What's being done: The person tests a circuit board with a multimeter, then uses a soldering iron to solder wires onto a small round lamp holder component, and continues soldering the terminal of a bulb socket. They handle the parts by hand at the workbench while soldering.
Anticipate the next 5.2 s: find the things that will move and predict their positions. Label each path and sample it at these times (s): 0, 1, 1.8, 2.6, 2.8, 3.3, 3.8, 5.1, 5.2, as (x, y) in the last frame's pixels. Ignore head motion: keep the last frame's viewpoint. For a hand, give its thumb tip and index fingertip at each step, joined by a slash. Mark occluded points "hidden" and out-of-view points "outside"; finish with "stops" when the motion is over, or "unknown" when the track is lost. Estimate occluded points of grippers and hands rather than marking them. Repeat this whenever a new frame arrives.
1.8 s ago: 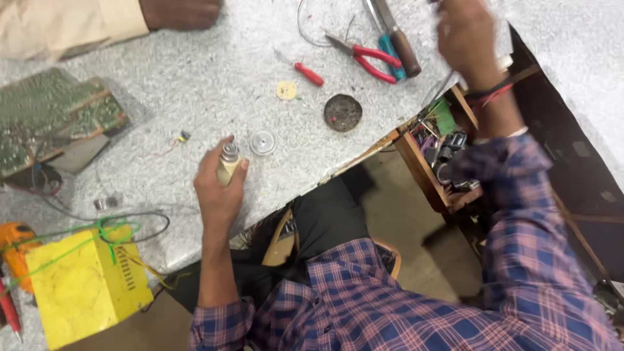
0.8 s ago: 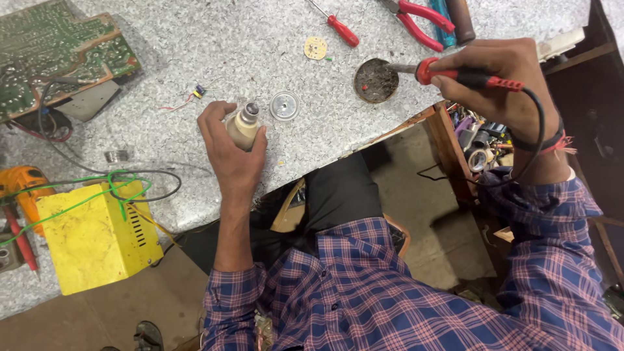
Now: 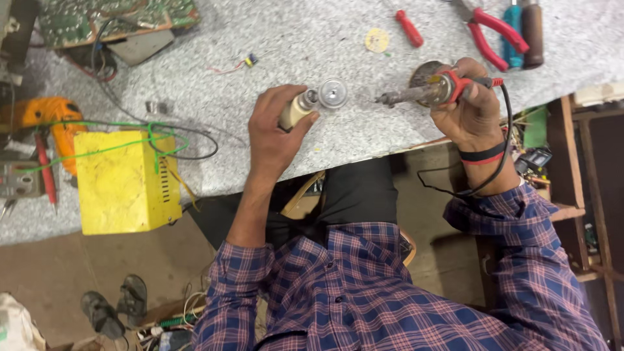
cream bulb housing with metal cap: (297, 109) (301, 101) (314, 96) (303, 110) (306, 108) (308, 107) (305, 109) (301, 96) (300, 97)
red and black soldering iron: (444, 89) (398, 89) (409, 83) (409, 95) (408, 92) (406, 91) (406, 90) (415, 81) (421, 83)
left hand: (316, 117)/(304, 89) (323, 105)/(303, 79) (324, 104)/(295, 70) (307, 122)/(264, 93) (312, 122)/(282, 109) (310, 125)/(290, 99) (300, 121)/(279, 92) (295, 107)/(292, 89) (295, 108)/(292, 90)
right hand: (471, 88)/(459, 80) (405, 105)/(410, 83) (416, 98)/(421, 77) (416, 110)/(420, 88) (416, 109)/(421, 87) (414, 108)/(420, 85) (416, 107)/(420, 89) (430, 92)/(432, 77) (440, 96)/(440, 78)

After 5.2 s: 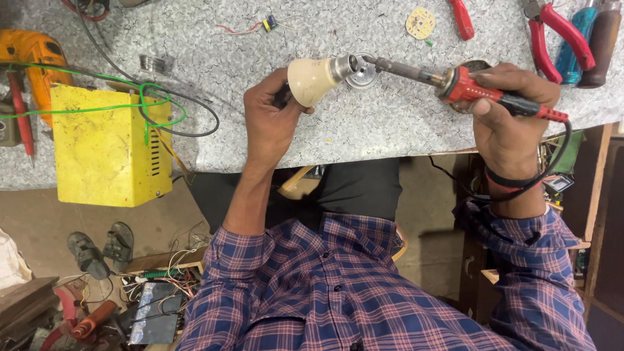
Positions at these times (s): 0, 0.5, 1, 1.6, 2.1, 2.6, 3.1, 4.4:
cream bulb housing with metal cap: (318, 77) (317, 74) (310, 73) (308, 71) (309, 70) (309, 70) (305, 69) (312, 69)
red and black soldering iron: (460, 87) (447, 89) (430, 84) (426, 85) (426, 83) (421, 86) (419, 85) (425, 81)
left hand: (310, 89)/(310, 68) (310, 85)/(309, 68) (301, 79)/(306, 70) (297, 75)/(303, 69) (297, 76)/(304, 65) (297, 77)/(302, 62) (299, 74)/(302, 64) (304, 86)/(300, 70)
right hand: (478, 107)/(483, 86) (457, 109)/(466, 92) (444, 106)/(453, 83) (437, 110)/(447, 87) (437, 105)/(445, 86) (424, 109)/(435, 91) (429, 106)/(436, 89) (437, 100)/(443, 80)

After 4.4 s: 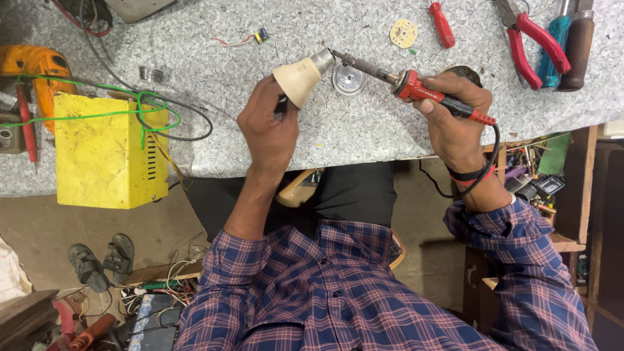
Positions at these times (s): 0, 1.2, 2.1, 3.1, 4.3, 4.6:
cream bulb housing with metal cap: (301, 77) (290, 82) (294, 72) stops
red and black soldering iron: (409, 87) (398, 104) (392, 110) stops
left hand: (294, 94)/(290, 78) (248, 66)/(275, 71) (277, 44)/(288, 75) stops
right hand: (422, 105)/(427, 86) (402, 125)/(413, 109) (399, 131)/(407, 121) (397, 128)/(405, 116) stops

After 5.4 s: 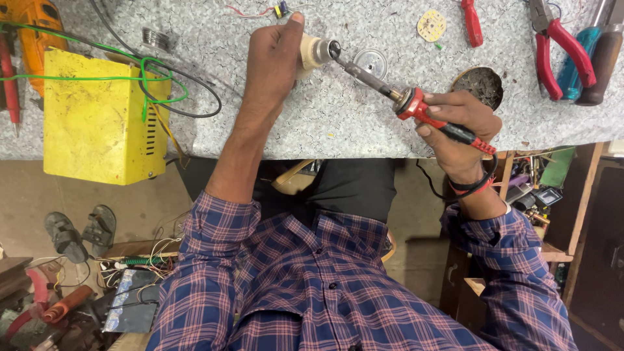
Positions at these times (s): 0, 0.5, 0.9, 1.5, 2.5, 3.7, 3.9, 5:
red and black soldering iron: (412, 104) (421, 89) (434, 84) (435, 89) (438, 89) (423, 96) (422, 94) (416, 90)
left hand: (297, 17)/(305, 56) (303, 48)/(313, 53) (290, 65)/(313, 53) (303, 61)/(313, 53) (316, 60)/(321, 56) (313, 52)/(321, 54) (312, 50)/(321, 52) (310, 47)/(318, 54)
right hand: (417, 125)/(430, 110) (427, 113)/(439, 95) (449, 108)/(458, 86) (449, 110)/(459, 89) (462, 105)/(459, 87) (426, 123)/(442, 110) (425, 121)/(440, 110) (419, 117)/(430, 108)

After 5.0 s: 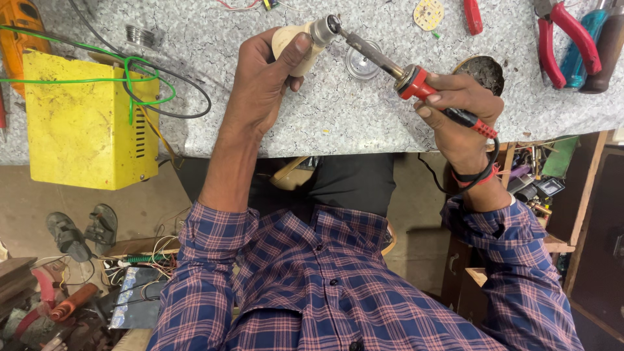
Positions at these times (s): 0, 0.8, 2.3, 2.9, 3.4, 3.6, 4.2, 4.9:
red and black soldering iron: (413, 83) (411, 85) (422, 79) (424, 80) (427, 82) (426, 81) stops
right hand: (417, 110)/(429, 101) (415, 111)/(427, 103) (428, 111)/(444, 98) (433, 111)/(447, 97) (436, 111)/(452, 96) (435, 111)/(451, 97) (434, 111)/(449, 91) (436, 107)/(450, 90)

